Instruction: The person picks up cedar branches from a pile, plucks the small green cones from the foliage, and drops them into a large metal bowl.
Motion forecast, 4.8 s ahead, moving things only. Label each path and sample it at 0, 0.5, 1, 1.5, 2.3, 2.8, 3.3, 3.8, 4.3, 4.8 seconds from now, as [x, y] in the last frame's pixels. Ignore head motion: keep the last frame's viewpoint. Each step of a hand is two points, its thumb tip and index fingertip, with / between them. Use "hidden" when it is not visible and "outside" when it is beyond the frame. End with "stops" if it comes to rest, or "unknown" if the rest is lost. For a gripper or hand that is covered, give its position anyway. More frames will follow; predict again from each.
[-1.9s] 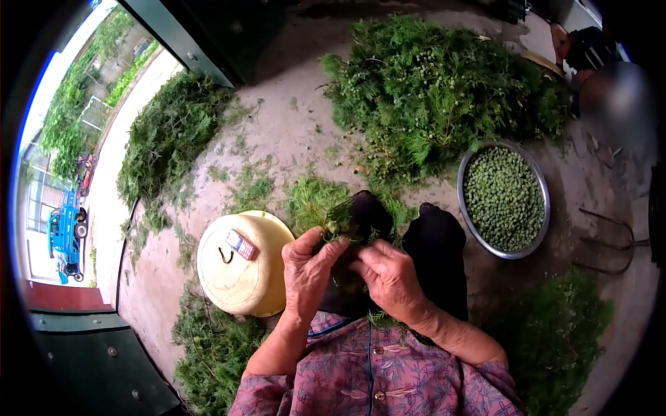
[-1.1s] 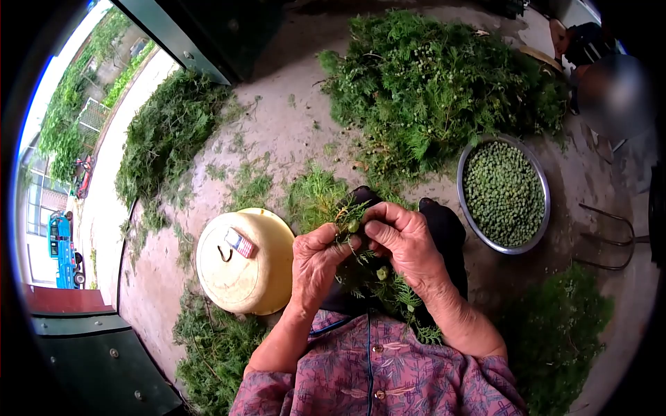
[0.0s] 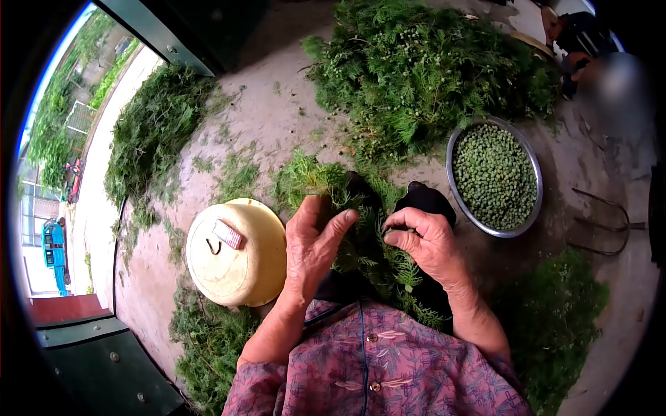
green cedar branch: [364, 239] [371, 211] [375, 208] [378, 208] [378, 209] [388, 204] [384, 211] [386, 216] [374, 199] [365, 200]
handful of small green cedar cones: hidden hidden hidden hidden hidden hidden [431, 263] [437, 235] [387, 209] [360, 213]
left hand: [350, 215]/[341, 202] [401, 247]/[384, 241] [400, 241]/[382, 248] [398, 230]/[393, 237] [390, 242]/[385, 243] [384, 247]/[375, 256] [363, 233]/[359, 243] [357, 204]/[349, 214] [338, 177]/[352, 176] [344, 175]/[354, 173]
right hand: [385, 238]/[388, 226] [396, 228]/[399, 222] [404, 214]/[401, 216] [401, 211]/[408, 207] [390, 232]/[388, 219] [394, 236]/[400, 228] [530, 175]/[522, 172] [471, 218]/[459, 220] [390, 245]/[387, 225] [354, 242]/[350, 238]

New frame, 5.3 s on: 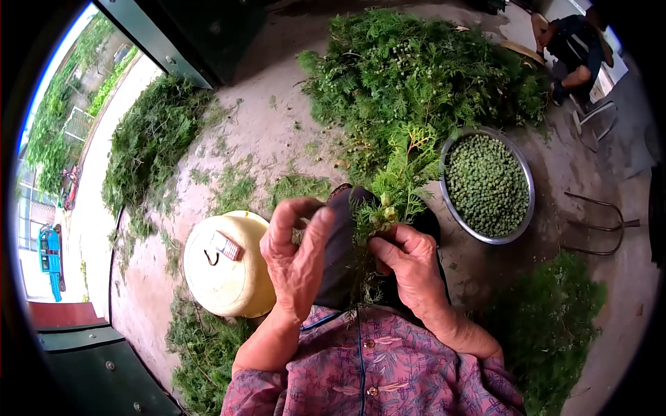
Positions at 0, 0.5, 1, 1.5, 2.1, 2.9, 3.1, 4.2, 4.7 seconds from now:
green cedar branch: [387, 203] [403, 203] [403, 203] [403, 202] [400, 201] [400, 203] [400, 204] [401, 204] [397, 209]
handful of small green cedar cones: [388, 211] [404, 211] [409, 211] [404, 214] [394, 218] [394, 223] [405, 225] [400, 234] [400, 239]
left hand: [328, 216]/[319, 205] [386, 246]/[386, 236] [382, 250]/[380, 235] [381, 240]/[380, 230] [375, 233]/[380, 233] [381, 234]/[382, 240] [378, 241]/[370, 253] [380, 246]/[367, 261] [379, 246]/[363, 258]
right hand: [373, 242]/[369, 240] [397, 233]/[396, 229] [391, 241]/[389, 226] [426, 222]/[422, 214] [388, 232]/[388, 224] [403, 229]/[393, 223] [432, 213]/[423, 207] [404, 229]/[397, 224] [432, 206]/[429, 209]

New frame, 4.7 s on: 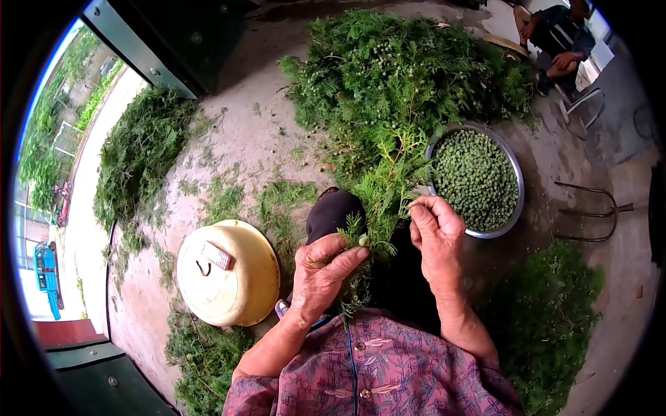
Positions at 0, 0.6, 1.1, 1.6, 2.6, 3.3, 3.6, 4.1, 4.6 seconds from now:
green cedar branch: [379, 210] [381, 209] [386, 211] [382, 212] [421, 202] [355, 184] [346, 177] [353, 185] [308, 206]
handful of small green cedar cones: [382, 241] [383, 247] [478, 203] hidden hidden hidden hidden hidden hidden
left hand: [362, 249]/[347, 262] [365, 256]/[359, 253] [346, 235]/[342, 242] [336, 228]/[335, 241] [328, 237]/[325, 220] [347, 216]/[348, 209] [330, 218]/[337, 218] [334, 214]/[345, 222] [287, 216]/[293, 204]
right hand: [414, 205]/[411, 209] [373, 249]/[377, 234] [486, 191]/[481, 190] [477, 180]/[472, 174] [459, 177]/[447, 161] [431, 158]/[424, 149] [448, 171]/[442, 166] [450, 168]/[445, 163] [453, 167]/[448, 162]

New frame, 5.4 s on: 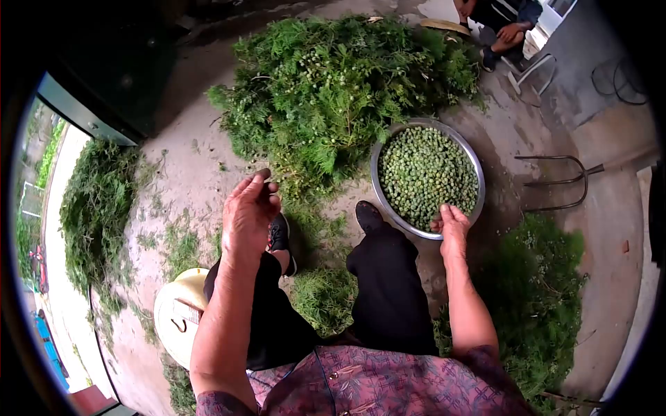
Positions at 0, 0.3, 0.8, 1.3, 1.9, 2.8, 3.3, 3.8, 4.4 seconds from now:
small green cone with sprig: hidden hidden hidden [417, 172] [383, 159] [390, 173] hidden hidden hidden
left hand: [258, 176]/[267, 171] [320, 150]/[325, 149] [326, 138]/[332, 140] [326, 134]/[333, 136] [377, 164]/[380, 161] [386, 180]/[390, 167] [388, 189]/[392, 178] [388, 203]/[396, 191] [383, 206]/[392, 195]
right hand: [443, 205]/[439, 205] [419, 203]/[421, 199] [401, 177]/[400, 167] [415, 167]/[415, 168] [387, 160]/[388, 159] [398, 164]/[381, 172] [419, 186]/[446, 178] [414, 174]/[446, 166] [410, 154]/[431, 140]

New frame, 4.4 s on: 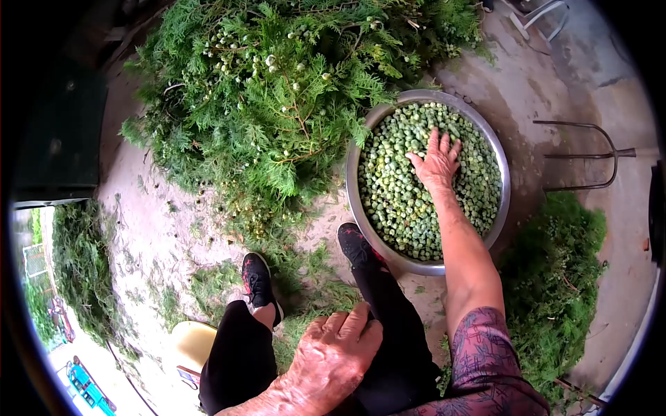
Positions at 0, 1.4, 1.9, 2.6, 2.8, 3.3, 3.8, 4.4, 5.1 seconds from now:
left hand: [359, 350]/[374, 329] [340, 352]/[356, 335] [347, 347]/[357, 338] [350, 347]/[347, 350] [342, 349]/[349, 349] [330, 402]/[331, 383] unknown
right hand: [406, 156]/[435, 129] [453, 192]/[461, 172] [415, 176]/[429, 154] [420, 250]/[430, 225] [441, 221]/[451, 201] [452, 245]/[472, 221] [450, 285]/[459, 268] [342, 407]/[349, 399] [330, 398]/[338, 401]

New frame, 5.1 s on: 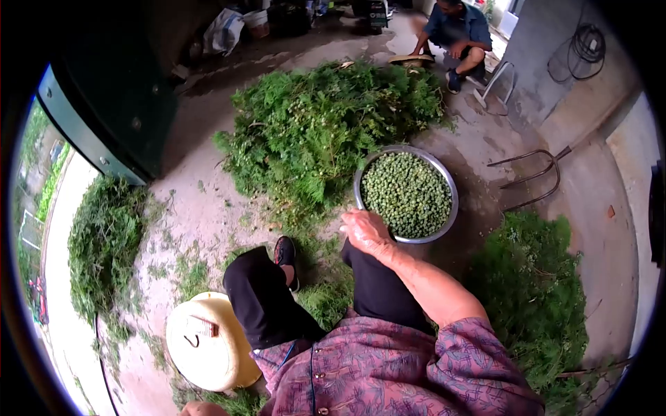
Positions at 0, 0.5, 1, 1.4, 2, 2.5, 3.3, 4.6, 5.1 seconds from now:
left hand: outside [285, 366]/[298, 345] outside [215, 315]/[222, 316] [265, 338]/[266, 336] [269, 336]/[271, 332] [285, 329]/[284, 326] [274, 304]/[270, 307] [280, 303]/[275, 305]
right hand: [346, 222]/[350, 226] [355, 225]/[360, 224] [362, 222]/[362, 213] outside outside outside outside outside unknown

